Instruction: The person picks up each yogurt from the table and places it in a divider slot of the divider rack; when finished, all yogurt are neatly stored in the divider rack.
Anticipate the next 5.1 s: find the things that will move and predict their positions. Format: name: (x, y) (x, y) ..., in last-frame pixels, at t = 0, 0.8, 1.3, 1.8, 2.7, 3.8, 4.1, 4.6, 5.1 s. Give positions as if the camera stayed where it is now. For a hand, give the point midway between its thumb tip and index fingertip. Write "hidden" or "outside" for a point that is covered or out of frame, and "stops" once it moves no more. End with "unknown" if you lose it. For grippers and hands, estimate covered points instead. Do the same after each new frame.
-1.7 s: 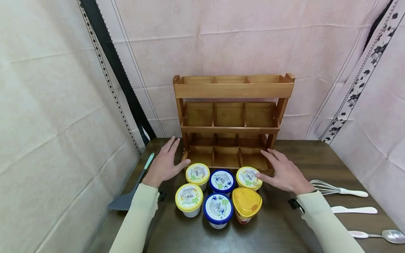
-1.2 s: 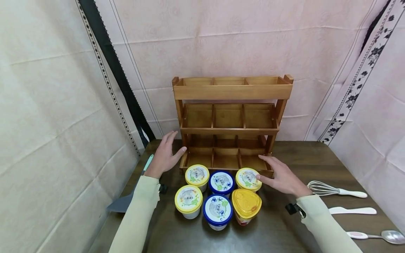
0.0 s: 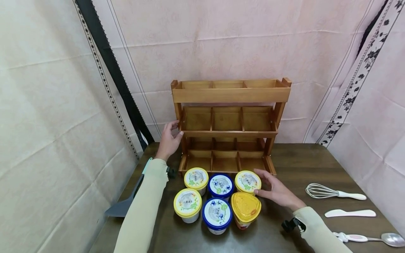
yogurt cup with round yellow lid: (247, 183) (247, 183) (247, 183) (250, 179) (257, 160) stops
left hand: (180, 126) (176, 119) (177, 116) stops
right hand: (252, 181) (251, 180) (249, 180) (254, 175) (261, 156) stops

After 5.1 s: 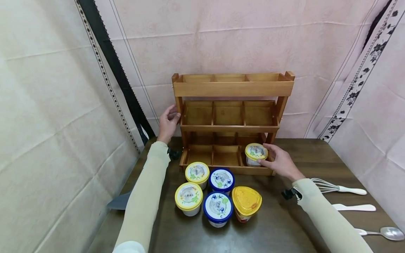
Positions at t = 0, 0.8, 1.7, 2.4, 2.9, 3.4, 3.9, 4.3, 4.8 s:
yogurt cup with triangular golden lid: (246, 203) (246, 203) (247, 204) (252, 184) (249, 165) (241, 155) (233, 149) (228, 149) (227, 151)
right hand: (259, 152) (248, 174) (247, 197) (254, 177) (250, 160) (242, 152) (233, 145) (229, 146) (227, 147)

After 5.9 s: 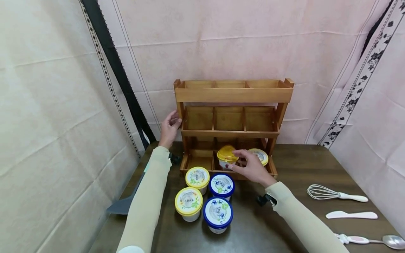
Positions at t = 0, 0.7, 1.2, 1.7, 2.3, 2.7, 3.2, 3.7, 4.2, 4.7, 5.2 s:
yogurt cup with blue lid: (222, 187) (222, 187) (222, 186) (223, 184) (224, 177) (220, 167) (212, 155) (205, 151) (198, 152) (197, 154) (198, 155)
right hand: (230, 160) (225, 179) (224, 184) (227, 182) (229, 174) (225, 164) (217, 154) (208, 150) (201, 150) stops

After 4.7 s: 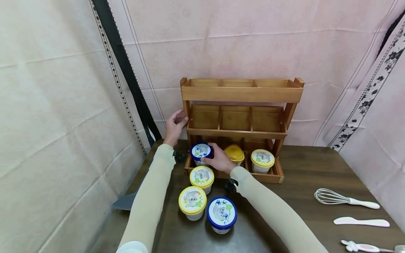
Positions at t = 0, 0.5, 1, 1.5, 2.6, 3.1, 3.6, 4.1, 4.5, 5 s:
yogurt cup with blue lid: (222, 215) (222, 215) (222, 215) (222, 215) (222, 215) (222, 215) (221, 213) (224, 209) (230, 193) (239, 176)
right hand: (204, 151) (205, 152) (204, 152) (211, 150) (224, 175) (226, 193) (224, 207) (227, 202) (234, 189) (243, 173)

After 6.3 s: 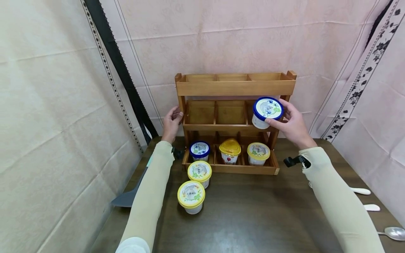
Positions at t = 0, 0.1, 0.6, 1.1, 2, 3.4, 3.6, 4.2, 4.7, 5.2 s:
right hand: (272, 109) (273, 106) (269, 107) (267, 111) (274, 115) (213, 158) (209, 161) (201, 169) (201, 170) (204, 165)

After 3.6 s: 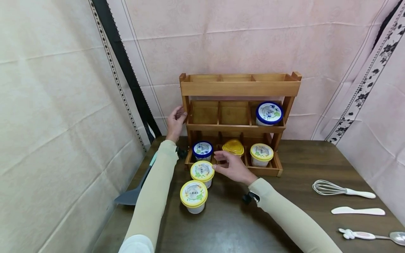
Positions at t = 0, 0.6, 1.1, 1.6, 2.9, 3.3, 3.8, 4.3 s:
yogurt cup with round yellow lid: (203, 174) (202, 174) (203, 173) (205, 168) (225, 131) (230, 115) (232, 109) (233, 113)
right hand: (212, 161) (204, 168) (204, 169) (207, 165) (228, 128) (233, 112) (234, 107) (234, 113)

